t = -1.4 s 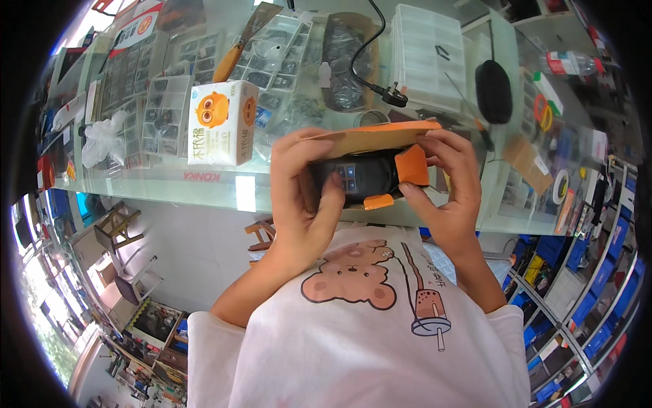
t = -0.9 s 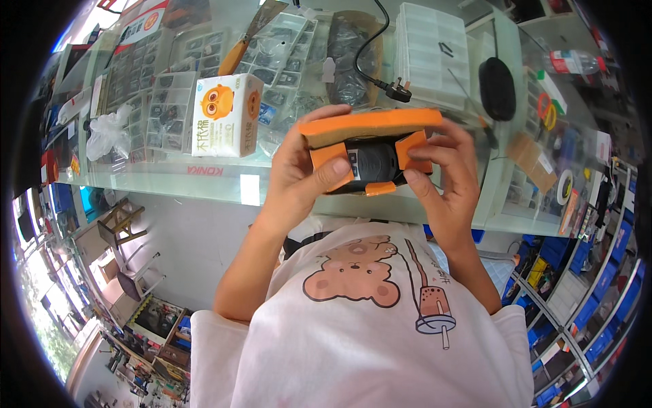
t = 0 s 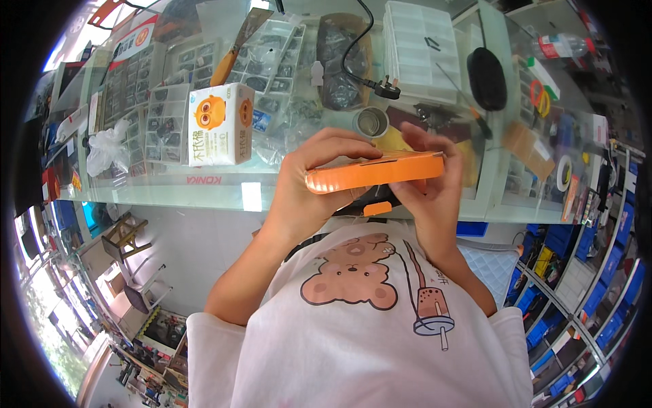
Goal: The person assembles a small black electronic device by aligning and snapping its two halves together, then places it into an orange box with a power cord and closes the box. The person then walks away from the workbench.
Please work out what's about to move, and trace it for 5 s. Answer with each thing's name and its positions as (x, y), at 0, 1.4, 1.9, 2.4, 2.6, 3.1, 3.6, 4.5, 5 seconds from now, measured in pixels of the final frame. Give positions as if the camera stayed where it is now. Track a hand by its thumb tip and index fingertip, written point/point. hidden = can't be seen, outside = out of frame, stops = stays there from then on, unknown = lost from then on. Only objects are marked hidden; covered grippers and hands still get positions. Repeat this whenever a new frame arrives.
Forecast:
orange cardboard box: (375, 177) (373, 151) (373, 162) (369, 151) (371, 153) (372, 156) (372, 175) (376, 193) (396, 182)
left hand: (369, 187)/(375, 153) (348, 175)/(367, 136) (354, 192)/(388, 164) (351, 183)/(389, 145) (351, 182)/(382, 137) (363, 188)/(387, 148) (373, 212)/(382, 173) (369, 224)/(383, 191) (388, 205)/(421, 158)
right hand: (392, 177)/(410, 139) (371, 192)/(386, 179) (381, 190)/(400, 178) (380, 174)/(388, 155) (370, 184)/(379, 165) (371, 183)/(386, 171) (379, 204)/(395, 169) (381, 227)/(394, 199) (387, 195)/(396, 151)

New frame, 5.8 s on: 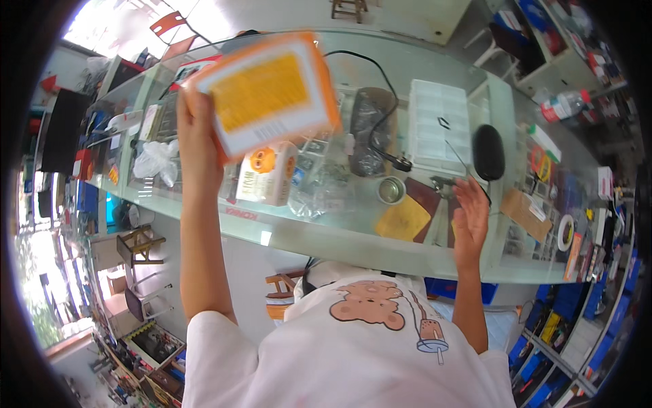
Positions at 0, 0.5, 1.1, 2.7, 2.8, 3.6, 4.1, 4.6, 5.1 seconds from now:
orange cardboard box: (263, 95) (224, 115) (215, 116) stops
putty knife with wooden handle: (286, 111) (286, 111) (280, 69) (237, 200) (238, 199) (154, 303) (155, 304) (122, 265) (122, 258)
black power cord: (393, 94) (393, 94) (406, 102) (409, 191) stops
crumpled white plastic bag: (157, 161) (157, 161) (157, 161) (157, 161) (157, 161) (157, 161) (157, 161) (157, 161) (101, 136)
small white scrap: (305, 46) (305, 46) hidden (323, 57) (320, 58) hidden hidden hidden hidden
left hand: (203, 90)/(208, 75) (204, 128)/(192, 134) (277, 82)/(274, 80) (251, 205)/(244, 203) (253, 203)/(245, 201) (154, 298)/(156, 298) (151, 299)/(153, 299) (122, 262)/(125, 261) (122, 256)/(124, 255)
right hand: (454, 210)/(469, 180) (382, 179)/(387, 150) (410, 189)/(412, 170) (336, 64)/(338, 58) (334, 63)/(336, 56) (125, 182)/(127, 181) (108, 200)/(110, 197) (126, 138)/(128, 123) (127, 141)/(128, 125)

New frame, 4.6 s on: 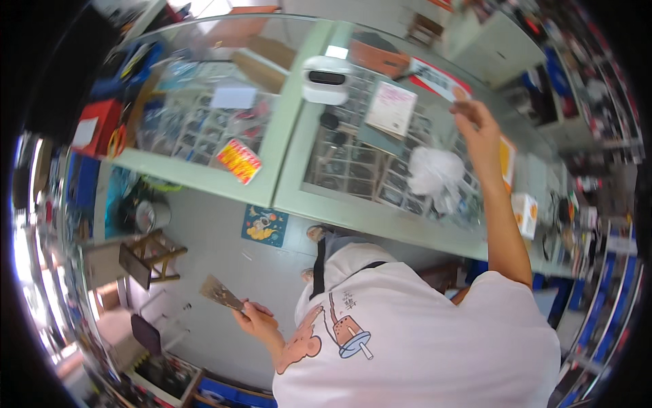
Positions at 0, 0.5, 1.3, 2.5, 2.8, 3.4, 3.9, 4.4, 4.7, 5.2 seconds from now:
putty knife with wooden handle: (236, 304) (233, 291) (223, 359) outside outside outside (474, 387) (513, 356) (528, 333) (535, 298)
crumpled white plastic bag: (436, 175) (465, 107) (203, 326) hidden hidden hidden hidden hidden hidden hidden
left hand: (244, 299)/(245, 297) (242, 289)/(241, 287) (226, 352)/(225, 355) outside outside (391, 368)/(391, 364) (479, 369)/(481, 366) (469, 334)/(467, 333) (500, 320)/(497, 320) (504, 344)/(502, 346)
right hand: (444, 124)/(444, 106) (440, 128)/(448, 110) (210, 330)/(200, 326) outside outside outside outside (510, 361)/(507, 360) (527, 337)/(525, 335) (535, 301)/(534, 301)

